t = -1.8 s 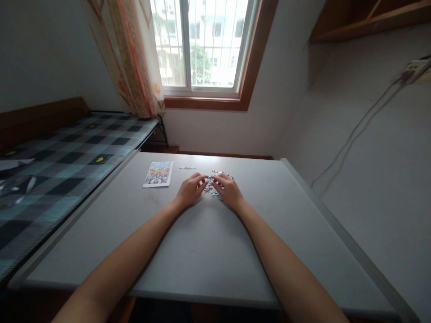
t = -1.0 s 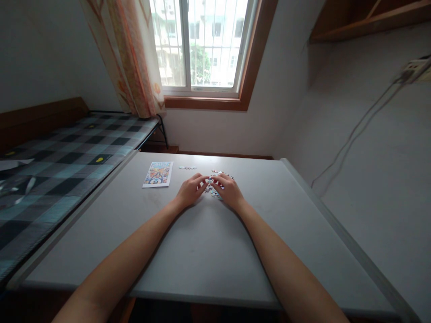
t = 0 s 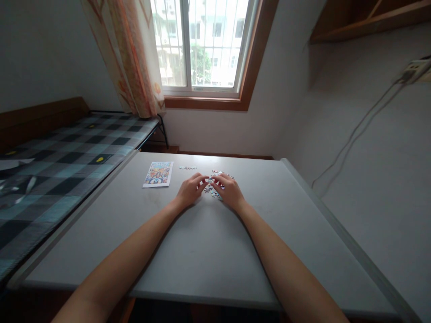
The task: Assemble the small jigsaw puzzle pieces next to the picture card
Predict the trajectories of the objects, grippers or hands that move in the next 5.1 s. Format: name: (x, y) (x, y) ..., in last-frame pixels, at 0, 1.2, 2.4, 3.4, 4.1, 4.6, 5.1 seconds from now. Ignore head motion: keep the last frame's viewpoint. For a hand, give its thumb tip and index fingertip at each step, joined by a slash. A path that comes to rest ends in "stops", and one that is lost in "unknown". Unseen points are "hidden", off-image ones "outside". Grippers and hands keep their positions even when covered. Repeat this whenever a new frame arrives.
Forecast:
small jigsaw puzzle piece: (209, 180) (209, 181) (209, 180) (192, 177) (192, 176) (192, 175) (185, 175)
left hand: (207, 183)/(209, 180) (207, 184)/(209, 180) (207, 184)/(209, 180) (196, 179)/(195, 177) (200, 183)/(198, 183) (204, 185)/(202, 176) (198, 183)/(192, 178)

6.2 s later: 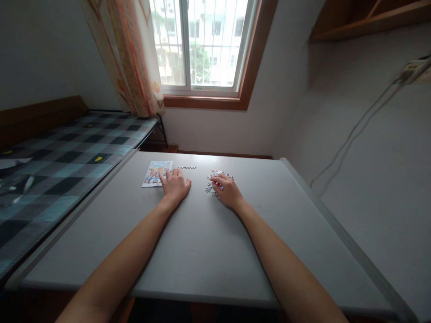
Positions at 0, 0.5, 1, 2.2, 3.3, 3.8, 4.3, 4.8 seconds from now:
left hand: (188, 178)/(183, 171) (202, 186)/(203, 183) (201, 187)/(203, 186) (202, 187)/(205, 184) (213, 192)/(216, 193) (210, 189)/(212, 190) stops
right hand: (213, 183)/(208, 182) (225, 177)/(221, 176) (218, 182)/(222, 181) (217, 179)/(218, 178) (231, 180)/(230, 179) (213, 195)/(212, 192) (215, 196)/(213, 191) (219, 190)/(217, 187)

